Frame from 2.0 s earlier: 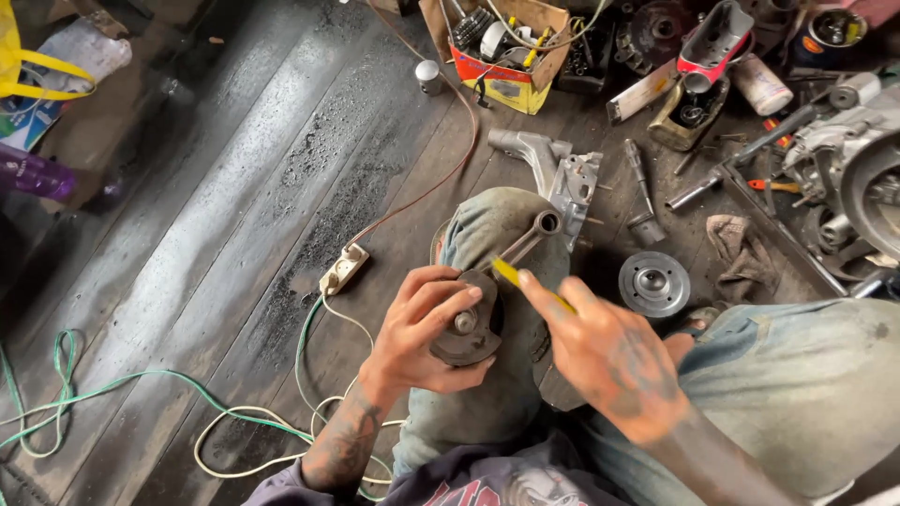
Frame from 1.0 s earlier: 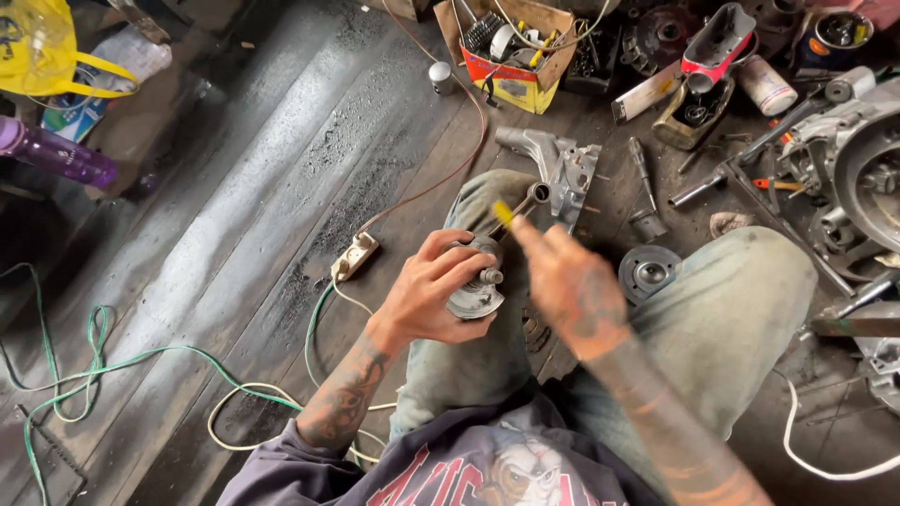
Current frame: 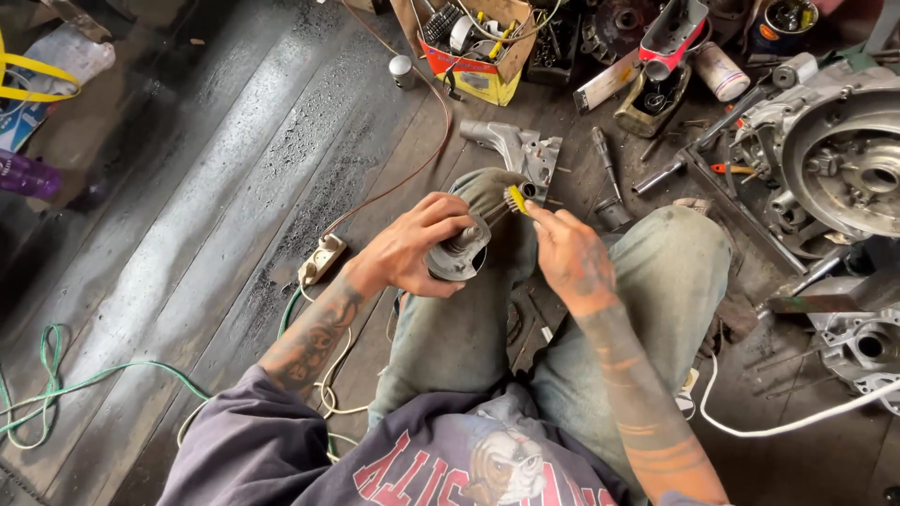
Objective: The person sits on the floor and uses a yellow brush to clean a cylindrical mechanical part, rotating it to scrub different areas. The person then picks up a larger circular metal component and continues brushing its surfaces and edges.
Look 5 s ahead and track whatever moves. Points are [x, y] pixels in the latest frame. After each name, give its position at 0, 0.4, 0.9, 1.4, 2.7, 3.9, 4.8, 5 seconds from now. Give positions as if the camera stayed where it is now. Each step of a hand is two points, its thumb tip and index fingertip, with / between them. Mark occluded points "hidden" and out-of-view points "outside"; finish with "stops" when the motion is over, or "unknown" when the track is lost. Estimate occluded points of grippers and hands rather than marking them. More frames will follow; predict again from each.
yellow wire brush: [541, 224] [498, 241] [498, 258] [497, 240] [487, 257] [525, 241] [539, 205] [531, 212]
metal crankshaft with connecting rod: [461, 245] [446, 246] [440, 257] [437, 256] [437, 263] [446, 266] stops
left hand: [464, 283]/[473, 227] [461, 287]/[460, 235] [448, 274]/[443, 248] [445, 265]/[435, 247] [449, 270]/[439, 257] [466, 280]/[448, 219] [459, 287]/[446, 240] [460, 283]/[446, 238]
right hand: [541, 228]/[526, 208] [494, 244]/[479, 223] [495, 260]/[480, 242] [493, 244]/[481, 221] [488, 261]/[472, 238] [496, 251]/[496, 243] [497, 233]/[514, 228] [489, 242]/[503, 235]

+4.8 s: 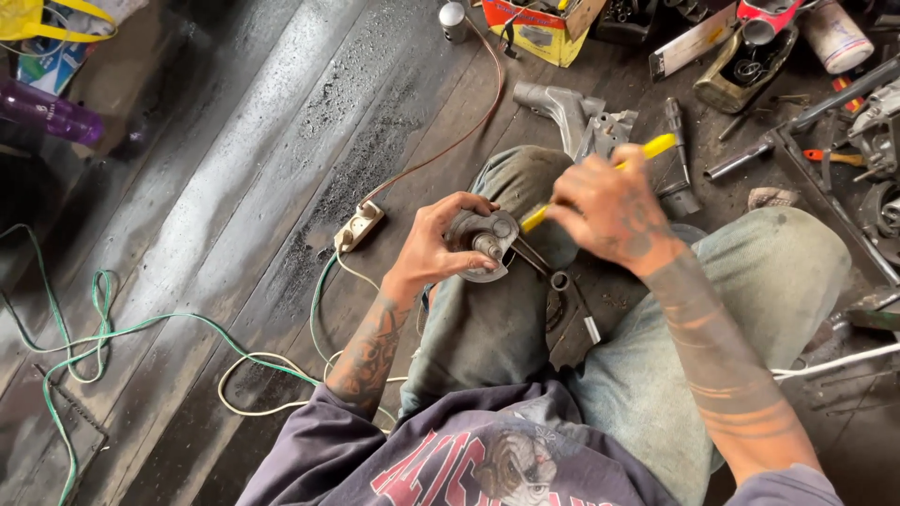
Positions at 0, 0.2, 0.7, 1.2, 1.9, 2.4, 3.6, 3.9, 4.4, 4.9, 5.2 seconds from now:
yellow wire brush: [598, 183] [587, 190] [605, 183] [589, 198] [577, 210] [570, 213] [577, 205] [602, 184] [624, 179] [519, 308] [474, 358]
left hand: [499, 271]/[488, 217] [500, 268]/[488, 215] [499, 267]/[489, 216] [498, 272]/[491, 213] [492, 268]/[515, 215] [487, 266]/[510, 216] [483, 268]/[506, 211] [487, 266]/[508, 209] [489, 264]/[510, 208] [490, 255]/[508, 196] [480, 249]/[498, 201]
right hand: [545, 212]/[566, 207] [536, 220]/[552, 213] [553, 210]/[569, 202] [541, 230]/[556, 219] [538, 237]/[549, 227] [529, 240]/[539, 231] [532, 228]/[548, 223] [549, 208]/[565, 204] [569, 200]/[583, 197] [513, 298]/[522, 264] [461, 360]/[459, 350]

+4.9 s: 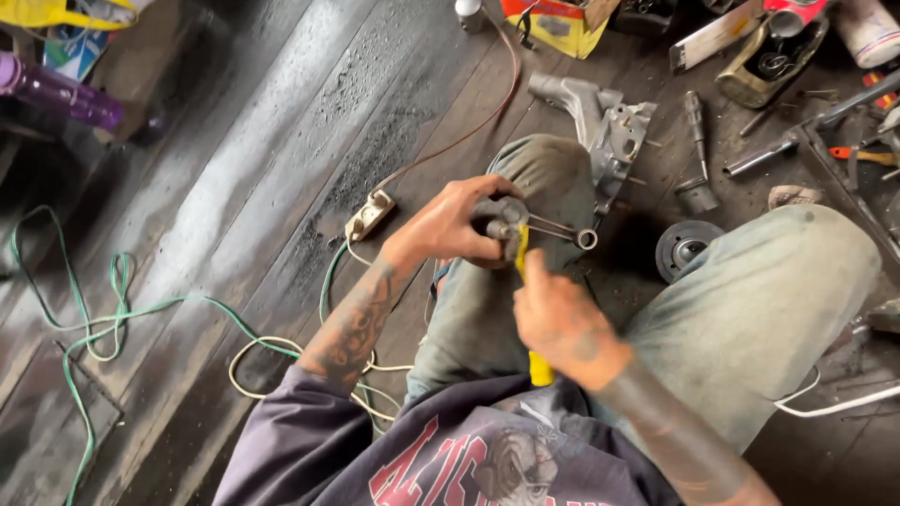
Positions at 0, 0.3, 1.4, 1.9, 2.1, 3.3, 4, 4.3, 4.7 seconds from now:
yellow wire brush: [532, 306] [486, 357] [582, 271] [547, 245] [584, 231] [578, 215] [565, 233] [563, 231] [577, 228]
left hand: [502, 253]/[520, 193] [492, 247]/[509, 199] [512, 256]/[520, 195] [516, 261]/[506, 199] stops
right hand: [525, 296]/[534, 263] [473, 359]/[471, 348] [576, 261]/[570, 227] [553, 243]/[543, 206] [579, 238]/[576, 201] [580, 224]/[568, 187] [557, 237]/[542, 211] [564, 236]/[553, 203] [575, 233]/[564, 195]

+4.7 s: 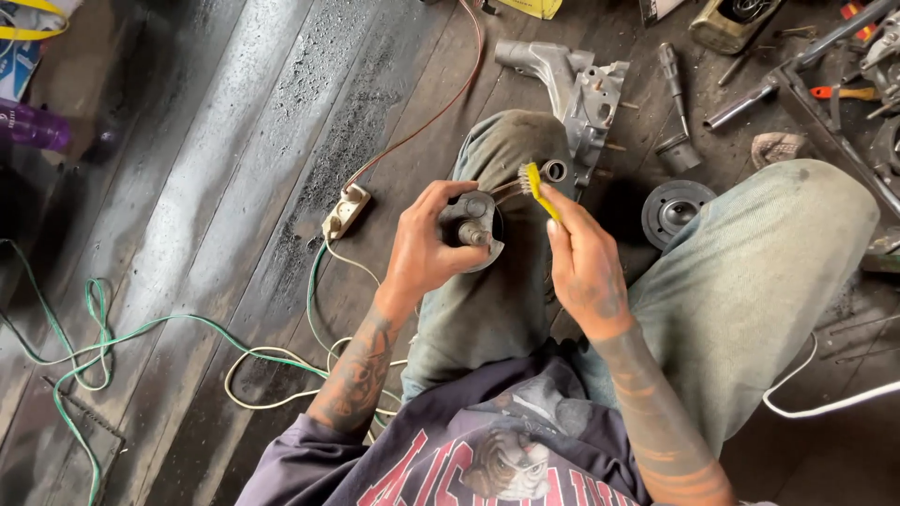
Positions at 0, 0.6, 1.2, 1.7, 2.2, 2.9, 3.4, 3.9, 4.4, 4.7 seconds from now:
yellow wire brush: [555, 215] [492, 341] [486, 329] [486, 329] [487, 332] [552, 247] [524, 240] [529, 239] [531, 224] [528, 230]
right hand: [554, 221]/[538, 181] [453, 354]/[447, 338] [288, 416]/[251, 438] [373, 411]/[346, 390] [507, 340]/[501, 322] [572, 253]/[559, 270] [532, 262]/[523, 225] [541, 252]/[533, 215] [540, 249]/[535, 210] [533, 251]/[525, 215]

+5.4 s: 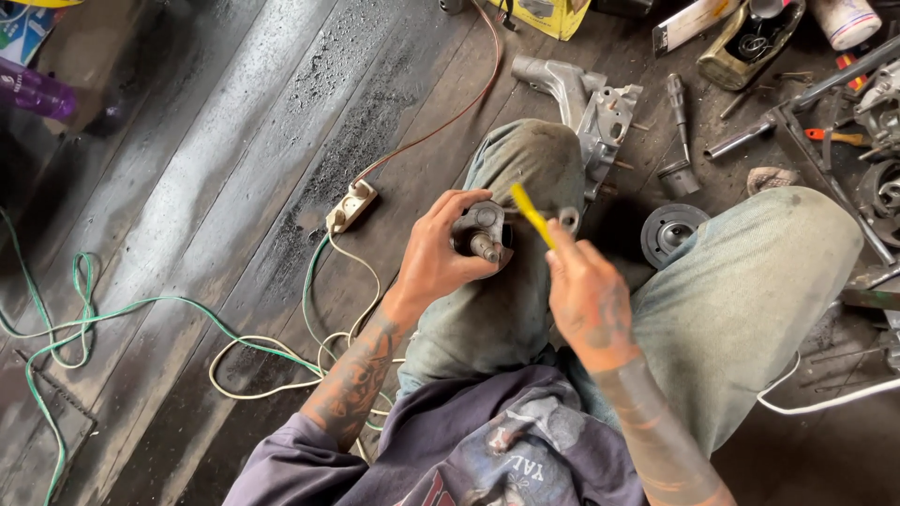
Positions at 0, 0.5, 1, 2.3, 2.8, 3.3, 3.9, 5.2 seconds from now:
yellow wire brush: [546, 233] [583, 230] [659, 207] [581, 192] [613, 201] [629, 202] [582, 196] [626, 216]
metal crankshaft with connecting rod: [482, 235] [484, 234] [481, 234] [497, 231] [514, 228] [519, 233] [527, 237] [532, 237]
left hand: [499, 258]/[492, 195] [496, 260]/[492, 194] [490, 254]/[487, 198] [509, 262]/[501, 198] [530, 252]/[521, 194] [534, 254]/[523, 201] [535, 255]/[526, 204] [543, 265]/[525, 215]
right hand: [550, 259]/[548, 222] [590, 254]/[589, 217] [668, 220]/[660, 194] [589, 207]/[583, 190] [617, 215]/[612, 200] [633, 220]/[630, 203] [586, 212]/[586, 192] [630, 233]/[630, 216]

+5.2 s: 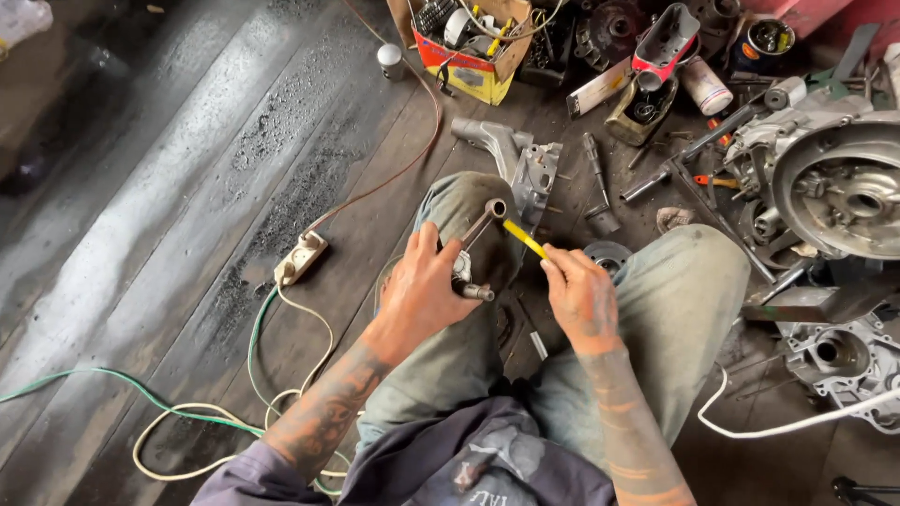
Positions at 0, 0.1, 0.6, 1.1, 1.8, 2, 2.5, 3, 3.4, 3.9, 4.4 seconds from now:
yellow wire brush: [540, 250] [533, 235] [521, 238] [526, 266] [538, 264] [522, 237] [527, 256] [526, 243] [521, 239] [525, 242] [532, 244]
right hand: [546, 264]/[543, 250] [540, 250]/[537, 238] [526, 251]/[523, 237] [532, 271]/[529, 260] [543, 275]/[544, 263] [527, 251]/[529, 234] [531, 267]/[534, 251] [529, 254]/[530, 240] [525, 251]/[528, 237] [527, 254]/[529, 239] [535, 254]/[537, 240]

